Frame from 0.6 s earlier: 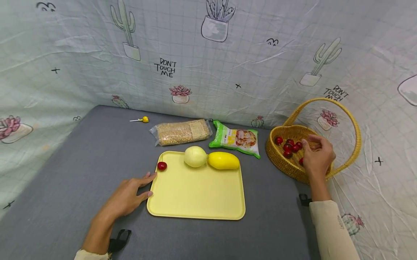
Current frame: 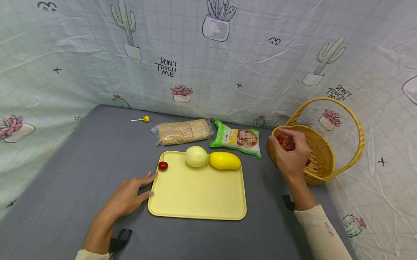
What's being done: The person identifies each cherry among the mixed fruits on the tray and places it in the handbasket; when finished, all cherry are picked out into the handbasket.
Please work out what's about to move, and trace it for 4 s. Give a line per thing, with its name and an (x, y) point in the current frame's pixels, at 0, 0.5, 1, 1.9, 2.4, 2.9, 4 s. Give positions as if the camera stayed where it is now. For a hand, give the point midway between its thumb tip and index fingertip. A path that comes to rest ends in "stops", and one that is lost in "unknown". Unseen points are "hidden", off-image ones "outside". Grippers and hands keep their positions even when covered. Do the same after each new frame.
dark red cherry: (163, 166) (163, 166) (163, 166) (163, 166) (163, 166) (163, 165) (178, 155)
right hand: (275, 133) (234, 143) (201, 157) (166, 168) (161, 167) (159, 167) (174, 157)

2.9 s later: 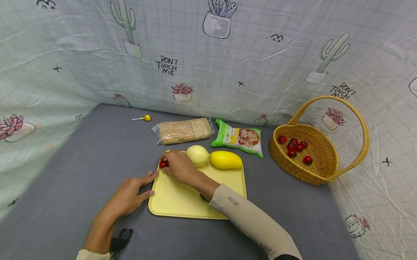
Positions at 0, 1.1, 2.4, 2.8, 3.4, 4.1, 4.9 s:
dark red cherry: (164, 164) (178, 155) (239, 135) (260, 133) (288, 134) (307, 141) hidden
right hand: (159, 166) (175, 157) (236, 136) (259, 134) (286, 135) (306, 141) unknown

